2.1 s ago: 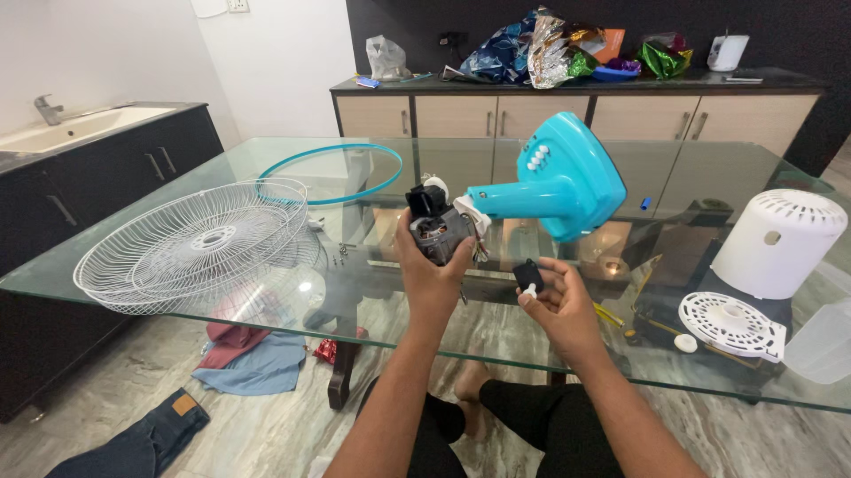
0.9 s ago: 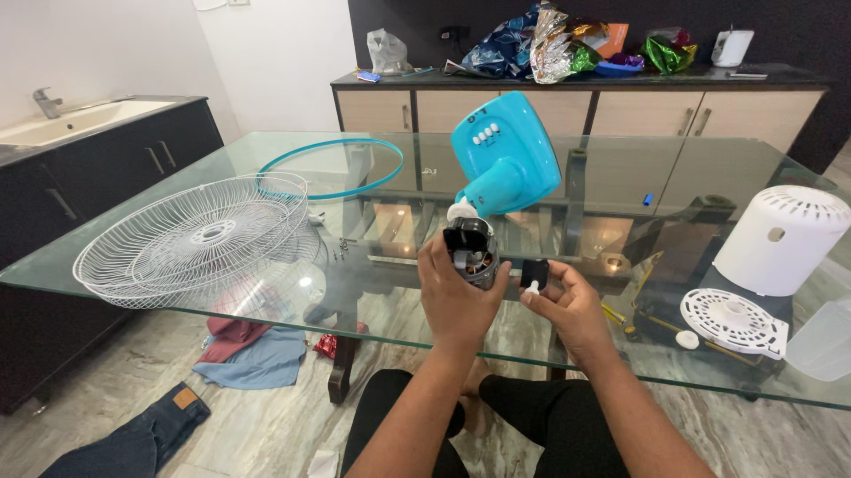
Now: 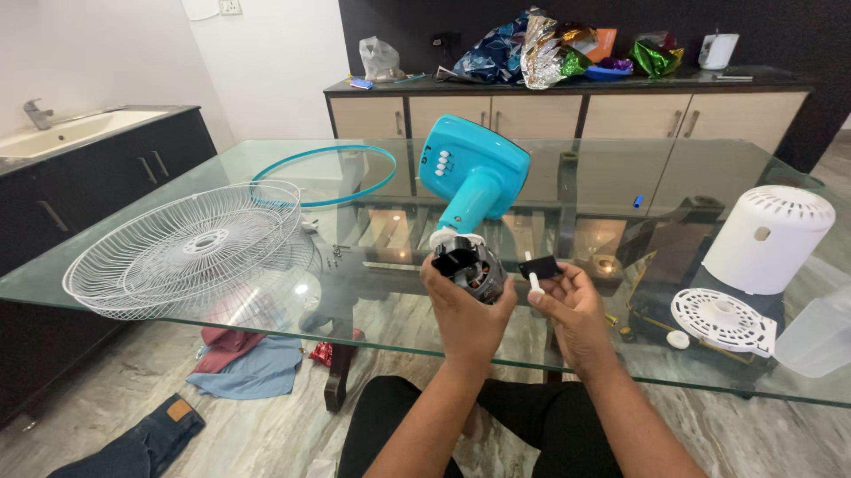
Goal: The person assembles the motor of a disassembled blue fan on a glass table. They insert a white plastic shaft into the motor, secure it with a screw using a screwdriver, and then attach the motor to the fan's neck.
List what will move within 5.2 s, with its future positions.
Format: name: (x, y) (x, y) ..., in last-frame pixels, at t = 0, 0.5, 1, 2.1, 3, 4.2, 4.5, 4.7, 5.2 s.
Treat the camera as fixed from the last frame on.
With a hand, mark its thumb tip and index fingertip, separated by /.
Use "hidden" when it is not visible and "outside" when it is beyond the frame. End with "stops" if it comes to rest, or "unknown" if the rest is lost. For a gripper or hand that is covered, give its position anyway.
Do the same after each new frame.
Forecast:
black gearbox cover with white shaft: (536, 270) (530, 272) (530, 275) (525, 282) (576, 345) (551, 341) (558, 347) (559, 349) (563, 354)
small white plastic gear: (677, 339) (677, 339) (677, 339) (677, 339) (677, 339) (619, 330) (607, 328) (585, 324) (589, 331)
left hand: (511, 280)/(436, 252) (498, 286)/(423, 275) (489, 286)/(430, 292) (455, 296)/(439, 294) (555, 371)/(563, 328) (541, 365)/(549, 331) (542, 372)/(553, 333) (542, 369)/(555, 335) (547, 374)/(562, 338)
right hand: (533, 294)/(550, 264) (528, 297)/(545, 262) (527, 295)/(545, 264) (525, 305)/(530, 275) (557, 374)/(578, 344) (662, 343)/(670, 328) (618, 323)/(609, 317) (601, 316)/(585, 315) (602, 329)/(595, 315)

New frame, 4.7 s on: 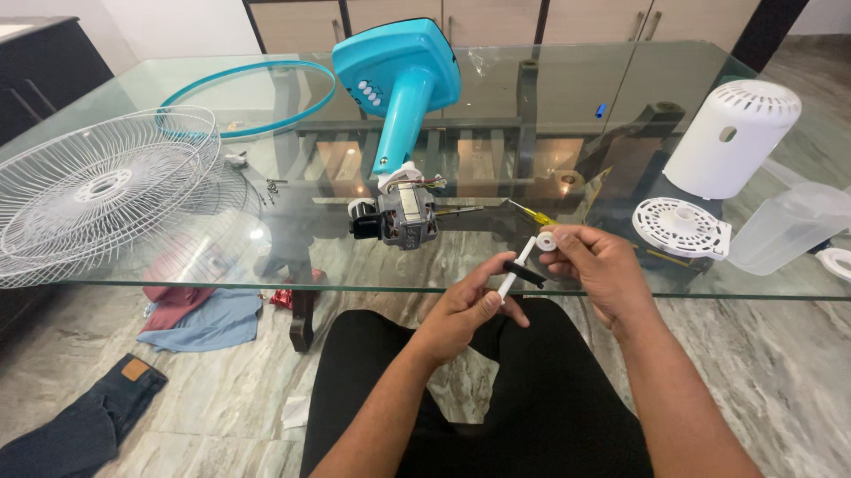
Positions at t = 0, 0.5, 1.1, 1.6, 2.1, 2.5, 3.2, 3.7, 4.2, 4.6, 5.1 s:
blue fan body with exposed motor: (400, 127) (400, 127) (400, 127) (400, 127) (400, 127) (400, 127) (400, 127) (400, 127) (403, 128) (423, 127) (436, 123)
black gearbox cover with white shaft: (520, 271) (525, 275) (530, 278) (528, 281) (529, 279) (530, 276) (529, 271) (539, 272) (555, 263) (552, 258) (566, 260)
small white plastic gear: (547, 242) (551, 249) (558, 254) (547, 255) (541, 254) (539, 254) (529, 257) (530, 260) (540, 253) (541, 245) (556, 246)
left hand: (503, 293)/(516, 256) (509, 298)/(523, 259) (507, 293)/(526, 262) (509, 296)/(525, 265) (514, 301)/(523, 264) (518, 307)/(519, 265) (522, 301)/(514, 255) (494, 279)/(488, 259) (370, 235)/(354, 199) (382, 218)/(366, 183) (422, 195)/(408, 165)
right hand: (563, 232)/(546, 233) (563, 246)/(557, 232) (550, 263)/(552, 237) (545, 268)/(540, 238) (553, 263)/(542, 241) (554, 281)/(540, 242) (527, 310)/(530, 250) (544, 292)/(535, 251) (574, 268)/(547, 246) (560, 278)/(547, 237) (585, 270)/(569, 232)

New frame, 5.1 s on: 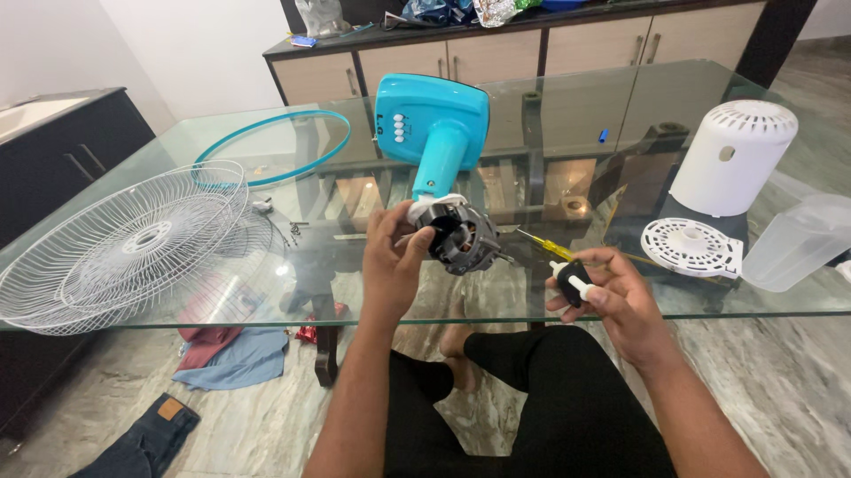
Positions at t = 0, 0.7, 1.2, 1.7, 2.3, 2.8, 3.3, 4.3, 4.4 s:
blue fan body with exposed motor: (439, 163) (452, 175) (454, 173) (455, 170) (455, 171) (456, 172) (451, 177) (440, 168) (437, 166)
black gearbox cover with white shaft: (573, 283) (538, 288) (484, 279) (480, 255) (487, 259) (483, 260) (472, 259) (457, 249) (452, 247)
small white plastic gear: (560, 271) (537, 268) (482, 262) (477, 235) (481, 240) (479, 240) hidden hidden hidden
left hand: (430, 231)/(416, 203) (481, 246)/(459, 219) (469, 248)/(449, 221) (460, 221)/(447, 198) (458, 229)/(447, 206) (455, 236)/(444, 209) (448, 254)/(438, 229) (455, 267)/(435, 221) (451, 261)/(438, 217)
right hand: (592, 292)/(574, 255) (539, 318)/(544, 253) (471, 321)/(490, 256) (474, 297)/(492, 238) (487, 304)/(501, 249) (486, 305)/(503, 233) (478, 296)/(488, 248) (463, 284)/(479, 250) (457, 280)/(473, 247)

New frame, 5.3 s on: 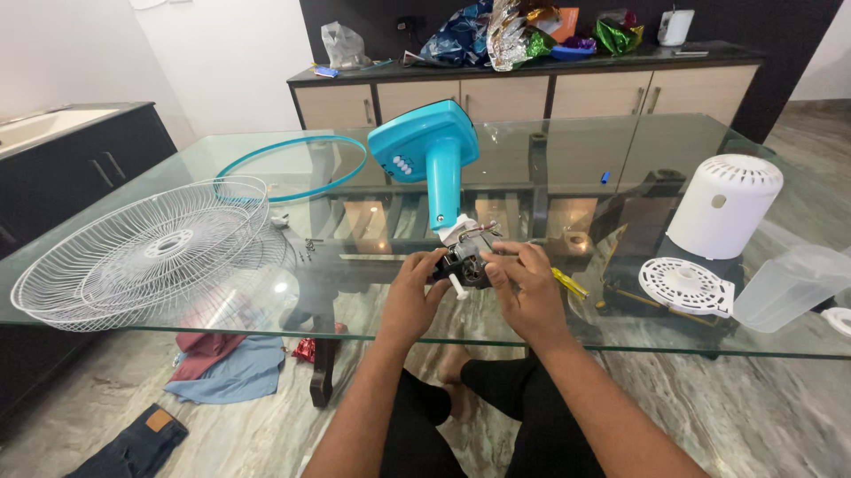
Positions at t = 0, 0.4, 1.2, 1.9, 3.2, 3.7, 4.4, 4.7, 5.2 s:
left hand: (448, 283)/(442, 250) (448, 283)/(444, 251) (447, 283)/(442, 249) (441, 292)/(441, 250) (296, 255)/(292, 250) (291, 257)/(295, 249) (296, 258)/(300, 252) (299, 259)/(300, 254) (312, 270)/(309, 268)
right hand: (485, 268)/(484, 253) (491, 279)/(482, 265) (459, 273)/(449, 253) stops

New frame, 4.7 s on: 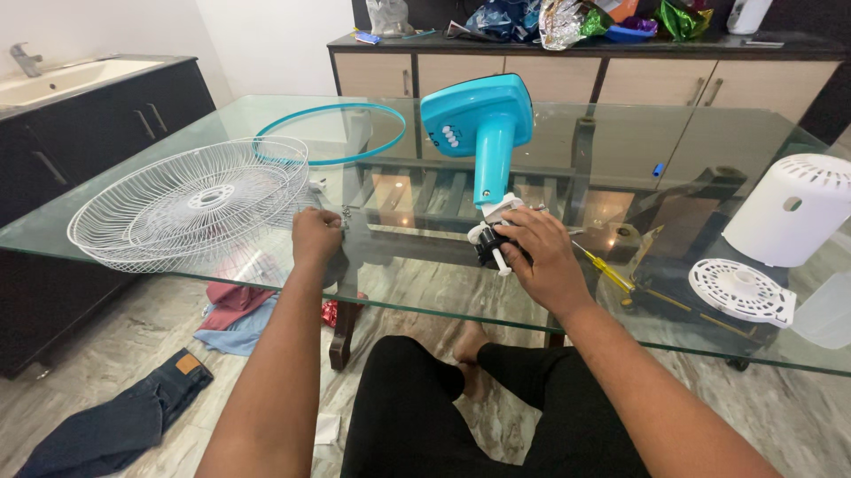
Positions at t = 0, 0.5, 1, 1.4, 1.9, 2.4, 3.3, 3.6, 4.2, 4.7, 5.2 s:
small metal screw: hidden hidden (426, 211) (514, 238) (508, 242) (505, 240) (514, 245) stops
left hand: (336, 224)/(337, 219) (348, 235)/(345, 233) (427, 217)/(426, 218) (510, 242)/(512, 232) (502, 250)/(505, 237) (500, 248)/(496, 237) (492, 252)/(490, 232) (490, 248)/(486, 226) (491, 245)/(489, 228) stops
right hand: (503, 249)/(500, 229) (504, 248)/(501, 229) (506, 248)/(501, 230) (504, 248)/(520, 214) (500, 251)/(509, 220) (506, 253)/(512, 244) (523, 251)/(529, 255) (520, 244)/(525, 239) (513, 249)/(515, 235) (517, 253)/(518, 244) (517, 252)/(519, 242)

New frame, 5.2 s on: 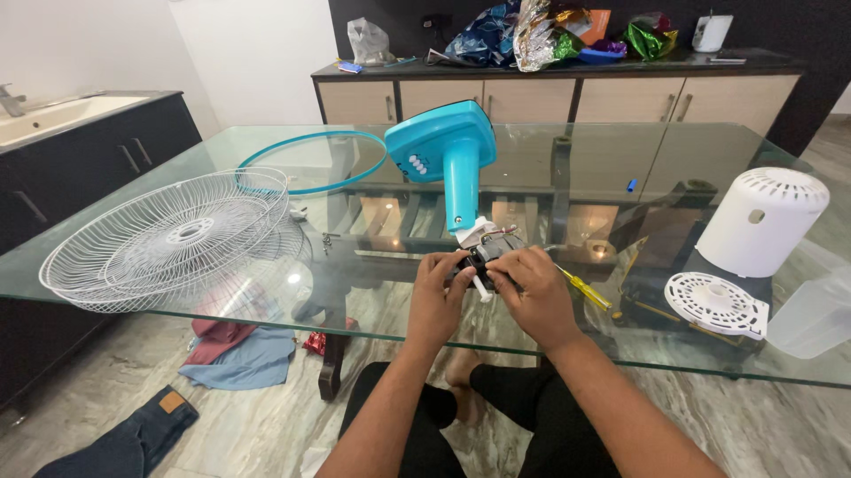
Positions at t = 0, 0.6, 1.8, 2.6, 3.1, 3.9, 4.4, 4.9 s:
blue fan body with exposed motor: (460, 185) (456, 191) (448, 191) (446, 190) (447, 192) (439, 195) stops
left hand: (471, 270)/(467, 254) (475, 274)/(469, 256) (480, 278)/(470, 259) (479, 278)/(471, 258) (480, 276)/(471, 259) (485, 291)/(472, 266) stops
right hand: (490, 278)/(492, 268) (493, 278)/(495, 270) (493, 283)/(497, 272) (490, 276)/(498, 271) (494, 276)/(499, 276) stops

